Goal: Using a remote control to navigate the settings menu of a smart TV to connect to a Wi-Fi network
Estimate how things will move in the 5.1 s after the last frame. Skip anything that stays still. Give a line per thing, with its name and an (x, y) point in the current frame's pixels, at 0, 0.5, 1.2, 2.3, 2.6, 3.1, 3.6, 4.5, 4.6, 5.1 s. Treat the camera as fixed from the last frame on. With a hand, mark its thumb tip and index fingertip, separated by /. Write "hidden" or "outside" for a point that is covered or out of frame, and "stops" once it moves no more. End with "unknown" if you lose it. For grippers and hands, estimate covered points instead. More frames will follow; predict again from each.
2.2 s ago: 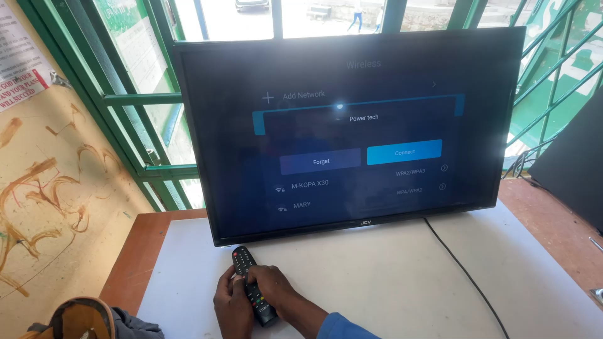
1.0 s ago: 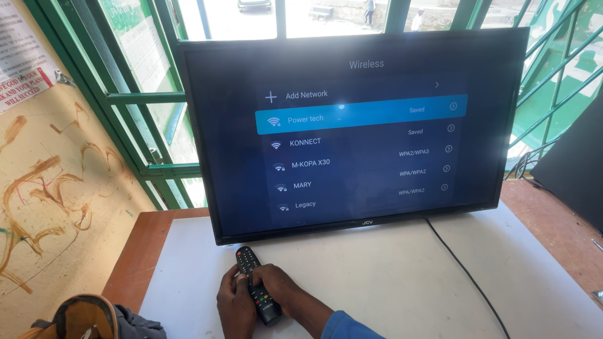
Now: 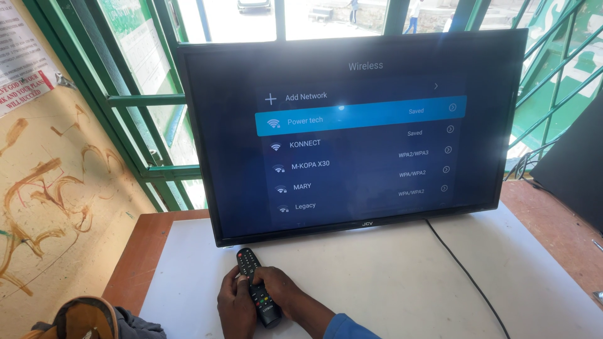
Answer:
right hand: (257, 279)/(254, 284) (256, 279)/(255, 285) (256, 280)/(257, 283) (255, 280)/(254, 282) (261, 282)/(249, 284) (264, 278)/(256, 279) (272, 280)/(258, 282) (264, 293)/(247, 287) stops

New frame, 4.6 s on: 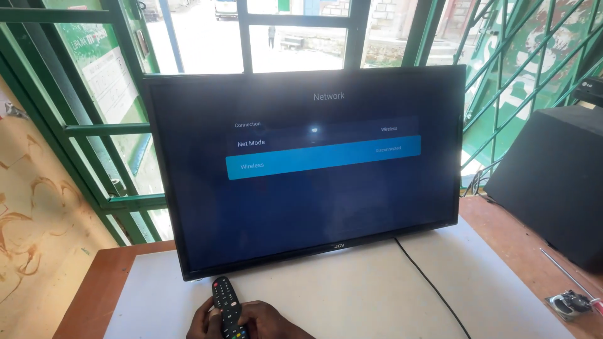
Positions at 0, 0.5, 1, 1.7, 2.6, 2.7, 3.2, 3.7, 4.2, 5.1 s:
right hand: (238, 322)/(218, 316) (236, 322)/(222, 317) (231, 316)/(225, 320) (232, 309)/(231, 321) (234, 306)/(229, 318) (234, 307)/(232, 319) (236, 307)/(229, 311) (235, 310)/(232, 319) (234, 309)/(230, 317) (224, 324)/(226, 322)

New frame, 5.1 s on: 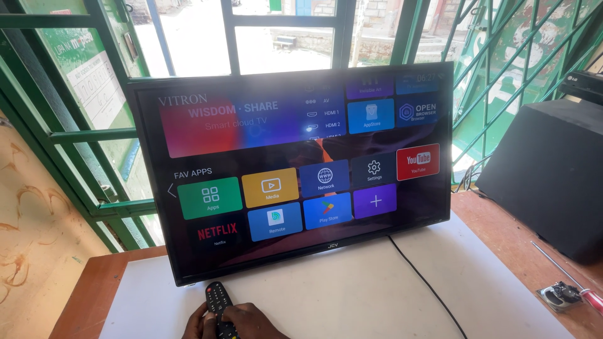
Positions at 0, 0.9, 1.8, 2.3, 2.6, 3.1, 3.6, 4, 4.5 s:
right hand: (218, 328)/(220, 326) (220, 314)/(224, 327) (223, 314)/(224, 326) (223, 314)/(220, 325) (223, 315)/(218, 323) (223, 315)/(221, 323) (225, 320)/(221, 322) stops

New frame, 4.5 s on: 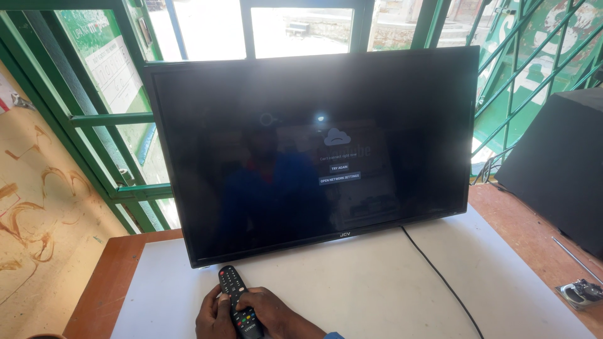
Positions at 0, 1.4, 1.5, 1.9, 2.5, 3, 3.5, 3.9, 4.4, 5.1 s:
right hand: (239, 305)/(234, 306) (234, 293)/(232, 306) (234, 293)/(231, 306) (237, 302)/(237, 304) (237, 298)/(229, 303) (236, 298)/(232, 304) (233, 299)/(230, 307) (232, 299)/(231, 307) (233, 299)/(229, 305) (242, 304)/(236, 306)

